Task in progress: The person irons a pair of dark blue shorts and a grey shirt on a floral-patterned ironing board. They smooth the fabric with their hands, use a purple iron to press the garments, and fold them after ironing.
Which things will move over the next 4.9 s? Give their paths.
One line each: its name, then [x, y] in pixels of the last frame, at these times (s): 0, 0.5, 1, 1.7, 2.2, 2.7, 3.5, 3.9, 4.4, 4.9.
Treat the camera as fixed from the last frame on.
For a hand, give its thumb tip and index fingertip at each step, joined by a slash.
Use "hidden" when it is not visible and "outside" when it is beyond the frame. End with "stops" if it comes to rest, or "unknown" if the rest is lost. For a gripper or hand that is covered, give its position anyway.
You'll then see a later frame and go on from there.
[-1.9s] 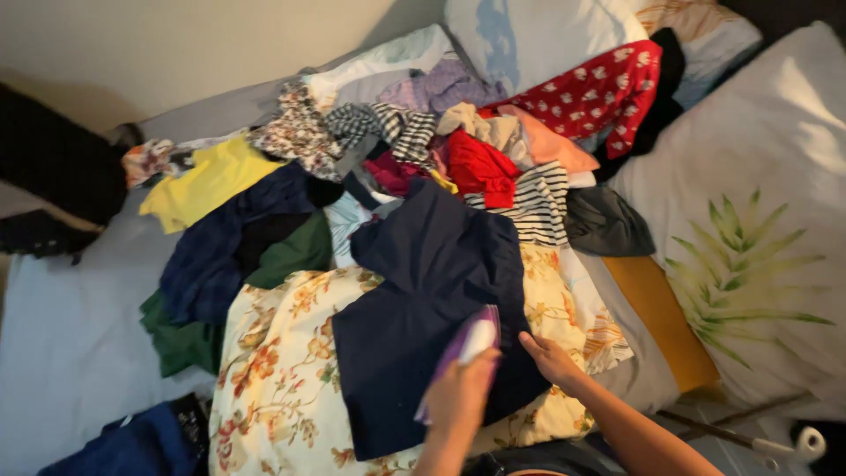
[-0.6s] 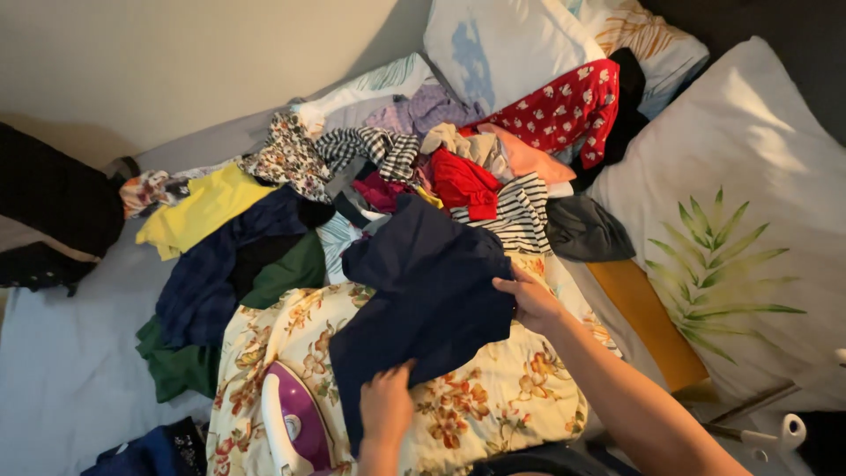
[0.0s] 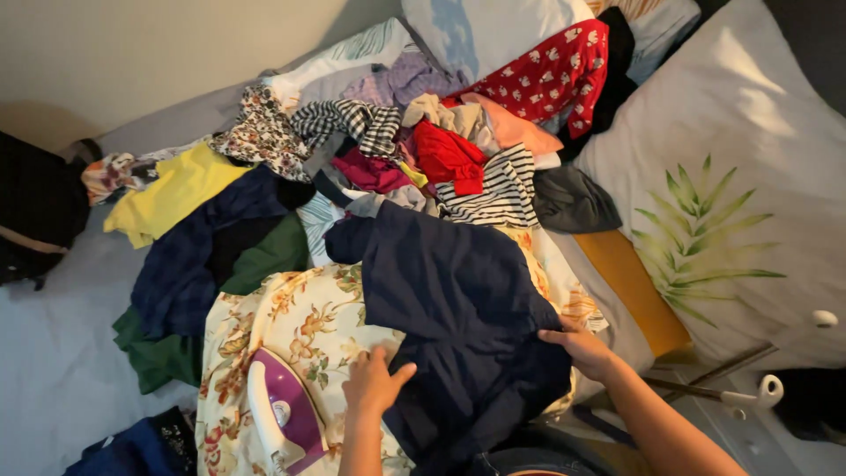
purple and white iron: [286, 410] [286, 410] [286, 410] [286, 410] [286, 410] [291, 397] [448, 337] [327, 343] [420, 325] [420, 311]
dark blue shorts: [463, 331] [481, 360] [478, 377] [472, 372] [447, 344] [448, 330] [486, 343] stops
left hand: [408, 361]/[385, 351] [409, 389]/[386, 376] [394, 425]/[383, 429] [383, 336]/[373, 353] [359, 321]/[347, 308] [291, 381]/[248, 371] [459, 332]/[454, 308] [347, 328]/[331, 315] [432, 318]/[431, 305] [430, 303]/[430, 283]
right hand: [542, 334]/[533, 320] [561, 341]/[543, 341] [551, 343]/[542, 335] [534, 298]/[525, 288] [533, 273]/[531, 270] [511, 281]/[528, 267] [532, 301]/[546, 289] [539, 294]/[538, 297] stops

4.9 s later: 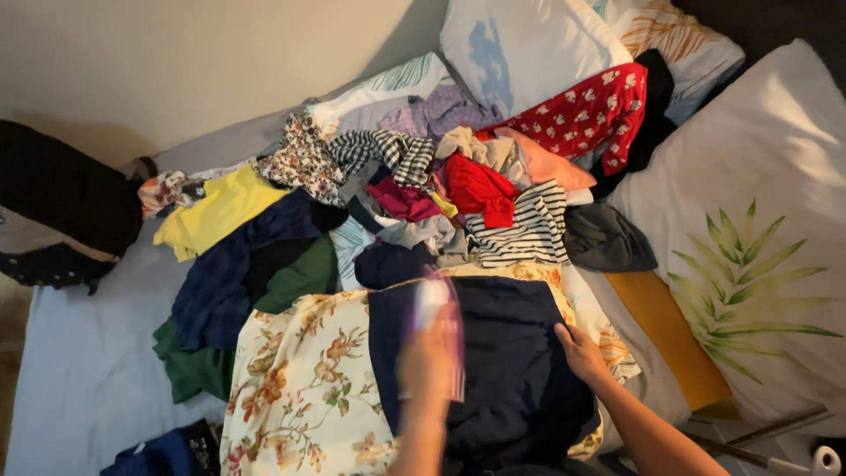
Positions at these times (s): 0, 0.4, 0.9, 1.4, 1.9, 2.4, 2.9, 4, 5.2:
purple and white iron: [434, 333] [423, 357] [443, 340] [395, 364] [350, 390] [347, 394] [497, 353] [497, 342] [410, 357]
left hand: [445, 326]/[445, 307] [433, 353]/[437, 335] [452, 338]/[437, 314] [393, 350]/[387, 332] [346, 369]/[329, 353] [347, 370]/[325, 353] [513, 342]/[511, 320] [522, 339]/[524, 319] [420, 344]/[416, 326]

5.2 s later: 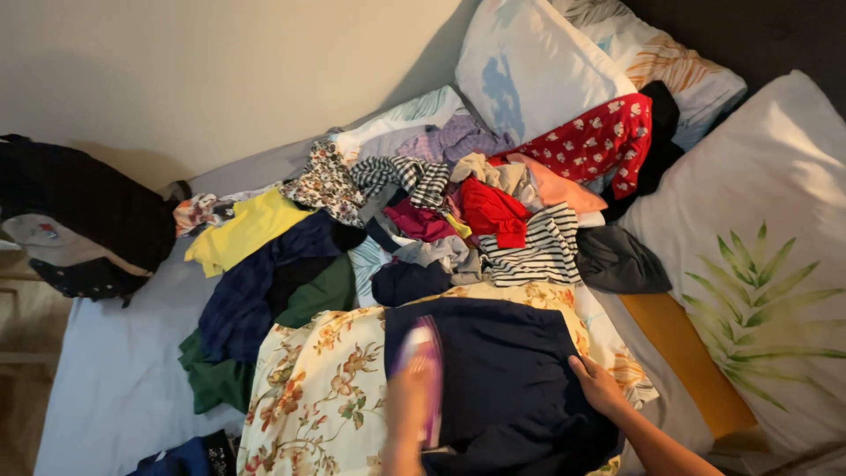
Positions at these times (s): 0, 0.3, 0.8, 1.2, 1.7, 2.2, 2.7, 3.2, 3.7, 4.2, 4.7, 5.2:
purple and white iron: [418, 377] [329, 420] stops
dark blue shorts: [500, 383] [491, 384] [509, 444] outside [571, 378] [529, 355] [479, 398] outside [517, 419] [529, 399] [453, 373] [441, 378]
left hand: [428, 365]/[425, 347] [327, 394]/[319, 380] [484, 377]/[474, 304] [508, 400]/[497, 351] [468, 328]/[498, 292] [500, 341]/[446, 280] [436, 326]/[395, 269] [463, 358]/[430, 316] [480, 377]/[447, 348] [403, 443]/[413, 419] [411, 378]/[401, 350] [403, 430]/[373, 409]
right hand: [571, 357]/[572, 357] [564, 364]/[568, 357] [542, 397]/[507, 372] [563, 368]/[524, 361] [530, 259]/[505, 234] [503, 251]/[501, 222] [478, 372]/[468, 258] [501, 380]/[473, 314] [517, 366]/[509, 347] [573, 366]/[540, 338] [533, 336]/[540, 332] [536, 334]/[550, 340]

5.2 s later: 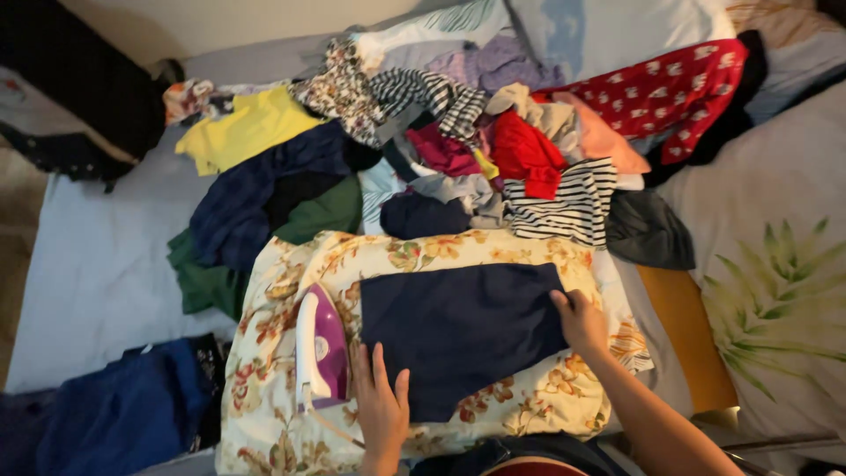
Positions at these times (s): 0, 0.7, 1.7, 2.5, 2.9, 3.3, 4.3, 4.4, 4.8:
purple and white iron: [322, 348] [322, 348] [322, 348] [322, 348] [318, 333] [446, 305] [495, 321] [474, 322] [351, 332]
dark blue shorts: [456, 331] [474, 324] [475, 317] [464, 315] stops
left hand: [405, 370]/[376, 346] [420, 390]/[405, 382] [423, 415]/[405, 390] [357, 344]/[339, 327] [316, 323]/[281, 297] [453, 289]/[430, 262] [519, 318]/[522, 301] [491, 318]/[493, 300] [364, 303]/[347, 284]
right hand: [553, 294]/[565, 302] [581, 289]/[590, 296] [395, 272]/[398, 262] [397, 337]/[385, 311] [489, 286]/[494, 259] [547, 287]/[573, 294] [545, 293]/[566, 294] [545, 292]/[564, 292] [544, 284]/[560, 288]

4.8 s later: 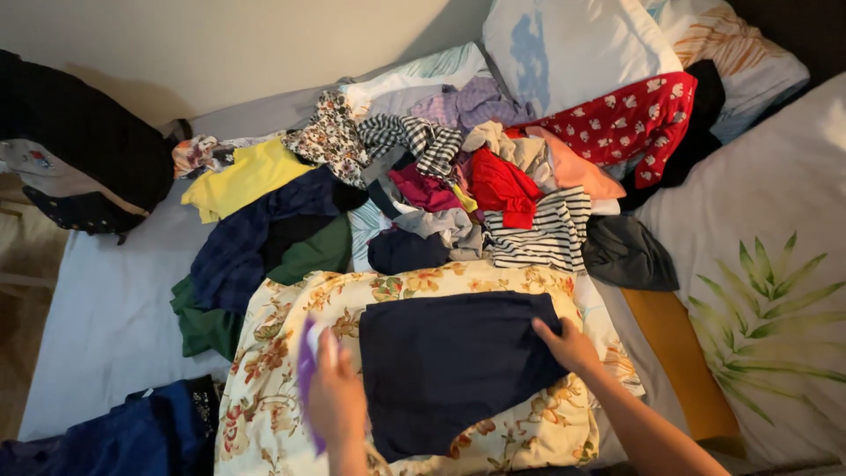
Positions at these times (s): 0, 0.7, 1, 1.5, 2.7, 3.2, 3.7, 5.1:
purple and white iron: [324, 383] [346, 385] [302, 387] [290, 375] [290, 375] [304, 420] [412, 388] [304, 384]
dark blue shorts: [452, 364] [452, 364] [451, 357] [461, 361] [441, 308] [447, 386] [461, 387] [451, 364]
left hand: [350, 351]/[334, 333] [349, 368]/[336, 347] [309, 369]/[297, 348] [407, 331]/[427, 292] [339, 393]/[339, 378] [315, 393]/[278, 369] [428, 375]/[427, 348] [375, 302]/[369, 303]
right hand: [538, 322]/[556, 326] [542, 306]/[555, 317] [534, 305]/[552, 302] [519, 339]/[524, 286] [570, 315]/[555, 308] [545, 342]/[550, 343] [531, 344]/[554, 346] [560, 319]/[554, 324]

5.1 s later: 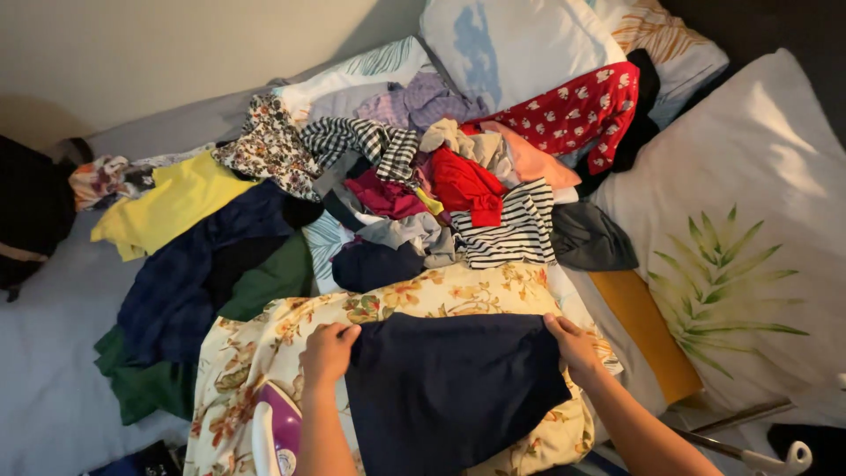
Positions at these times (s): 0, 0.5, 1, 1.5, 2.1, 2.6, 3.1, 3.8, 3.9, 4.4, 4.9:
purple and white iron: [280, 434] [280, 434] [280, 434] [280, 434] [298, 445] [444, 402] [383, 398] [285, 463] [281, 456] [458, 391] [355, 412]
left hand: [356, 329]/[347, 330] [345, 326]/[338, 340] [364, 343]/[345, 344] [393, 382]/[358, 359] [305, 419]/[260, 408] [456, 399]/[453, 382] [393, 374]/[379, 350] [294, 423]/[278, 405] [295, 414]/[273, 396] [473, 387]/[472, 367] [371, 384]/[360, 366]
right hand: [548, 317]/[540, 322] [549, 313]/[539, 317] [544, 321]/[557, 316] [475, 400]/[467, 358] [526, 354]/[528, 351] [532, 357]/[540, 352] stops

